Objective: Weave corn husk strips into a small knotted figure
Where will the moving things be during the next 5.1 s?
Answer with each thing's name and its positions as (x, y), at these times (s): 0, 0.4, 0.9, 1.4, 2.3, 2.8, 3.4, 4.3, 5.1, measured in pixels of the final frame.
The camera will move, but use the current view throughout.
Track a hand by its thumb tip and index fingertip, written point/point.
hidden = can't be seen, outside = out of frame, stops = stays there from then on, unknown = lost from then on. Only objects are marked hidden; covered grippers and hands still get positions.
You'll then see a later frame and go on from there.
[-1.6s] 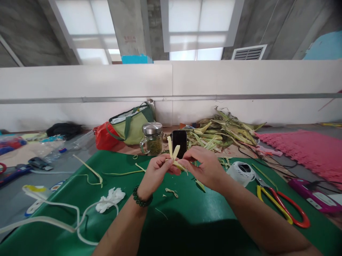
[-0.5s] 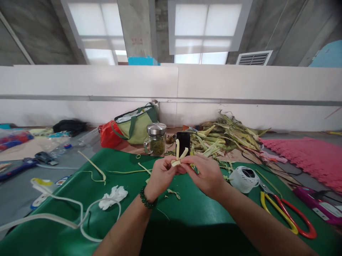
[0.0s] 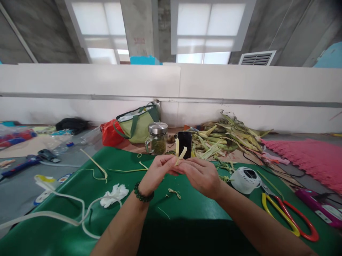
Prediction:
knotted corn husk figure: (178, 160) (181, 161) (178, 160) (178, 159) (180, 160) (180, 158) (182, 158) (182, 158) (185, 165)
left hand: (177, 157)/(183, 165) (188, 166)/(188, 170) (180, 161)/(184, 160) (181, 161)/(178, 159) (178, 162)/(183, 162) (179, 161)/(176, 162) (181, 161)/(180, 163) (180, 162)/(181, 160) (187, 166)/(185, 166)
right hand: (182, 170)/(176, 169) (183, 161)/(181, 158) (179, 171)/(173, 170) (180, 164)/(182, 166) (186, 160)/(180, 161) (186, 160)/(181, 161) (186, 158)/(184, 160) (185, 159)/(183, 162) (188, 163)/(188, 164)

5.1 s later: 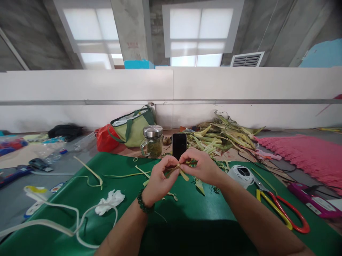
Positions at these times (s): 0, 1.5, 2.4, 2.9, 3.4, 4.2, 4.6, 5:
knotted corn husk figure: (179, 167) (179, 167) (177, 166) (178, 167) (183, 172) (181, 168) (177, 169) (177, 170)
left hand: (180, 167)/(179, 168) (180, 166)/(176, 168) (175, 166)/(173, 171) (173, 166)/(176, 169) (179, 170)/(182, 176) (180, 172)/(179, 170) (176, 170)/(178, 171) (174, 171)/(175, 173)
right hand: (182, 165)/(181, 165) (182, 165)/(182, 170) (180, 168)/(179, 174) (181, 169)/(178, 172) (185, 167)/(183, 173) (184, 163)/(185, 167) (181, 166)/(181, 170) (180, 164)/(181, 169)

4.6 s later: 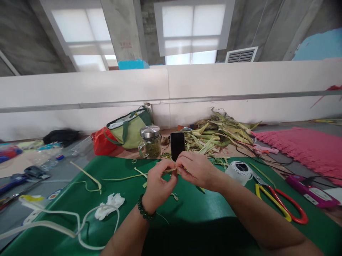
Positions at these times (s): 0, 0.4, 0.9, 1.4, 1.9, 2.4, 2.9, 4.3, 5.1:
knotted corn husk figure: (175, 169) (175, 170) (176, 170) (177, 164) (174, 167) (173, 167) (175, 163) (188, 170) (184, 172)
left hand: (174, 170)/(176, 171) (172, 171)/(174, 173) (175, 173)/(176, 174) (175, 163)/(179, 156) (173, 166)/(177, 166) (179, 168)/(176, 168) (182, 171)/(176, 161) (194, 173)/(188, 182) (189, 172)/(186, 182)
right hand: (179, 166)/(179, 170) (178, 163)/(179, 168) (178, 162)/(181, 167) (180, 157)/(178, 161) (179, 159)/(181, 164) (177, 163)/(185, 168) (178, 160)/(183, 166) (190, 166)/(197, 177) (190, 174)/(198, 181)

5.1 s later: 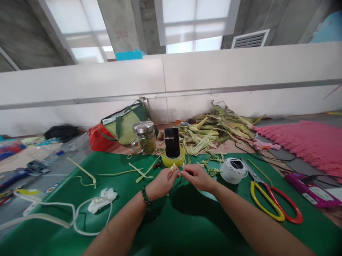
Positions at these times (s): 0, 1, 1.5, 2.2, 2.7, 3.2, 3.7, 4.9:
knotted corn husk figure: (175, 169) (180, 174) (179, 171) (178, 169) (178, 173) (179, 172) (179, 169) (179, 169)
left hand: (180, 169)/(176, 178) (184, 179)/(182, 185) (186, 169)/(181, 180) (180, 172)/(180, 181) (180, 174)/(183, 180) (178, 174)/(180, 180) (183, 170)/(182, 179) (181, 167)/(177, 178)
right hand: (180, 171)/(189, 178) (179, 173)/(184, 176) (186, 159)/(190, 171) (179, 167)/(183, 181) (178, 169)/(185, 182) (181, 167)/(188, 180) (181, 170)/(185, 176) (178, 169)/(186, 183)

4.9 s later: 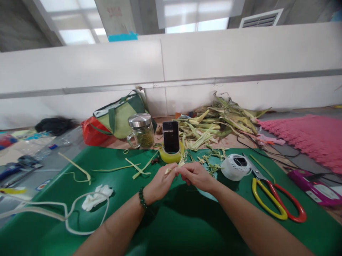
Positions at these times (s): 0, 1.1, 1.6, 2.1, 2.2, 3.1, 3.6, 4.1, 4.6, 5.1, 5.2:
knotted corn husk figure: (177, 167) (175, 174) (176, 177) (173, 161) (174, 158) (179, 171) (177, 177) stops
left hand: (179, 166)/(175, 177) (180, 170)/(177, 181) (185, 172)/(182, 182) (170, 156)/(181, 158) (174, 161)/(181, 155) (177, 167)/(179, 170) (179, 168)/(176, 179) (177, 170)/(172, 181) (181, 172)/(176, 182) (178, 167)/(173, 177) (179, 169)/(174, 179)
right hand: (177, 168)/(185, 182) (183, 165)/(193, 179) (178, 166)/(184, 180) (187, 153)/(185, 171) (177, 163)/(180, 176) (180, 170)/(188, 179) (180, 171)/(186, 179) (184, 167)/(192, 179) (181, 167)/(192, 180) (177, 172)/(184, 182) (179, 175)/(188, 184)

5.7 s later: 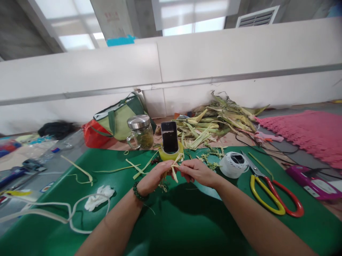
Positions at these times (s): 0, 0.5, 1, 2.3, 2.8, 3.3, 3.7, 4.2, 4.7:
left hand: (175, 162)/(176, 175) (177, 162)/(177, 175) (178, 164)/(177, 170) (181, 170)/(183, 172) (178, 169)/(181, 175) (179, 169)/(178, 177) (182, 170)/(180, 179) (182, 170)/(176, 182) (180, 166)/(177, 176)
right hand: (177, 166)/(185, 177) (178, 162)/(186, 173) (182, 162)/(180, 156) (182, 164)/(178, 166) (179, 168)/(176, 170) (180, 166)/(177, 166) (180, 167)/(178, 169) (180, 168)/(178, 171) (181, 167)/(175, 167)

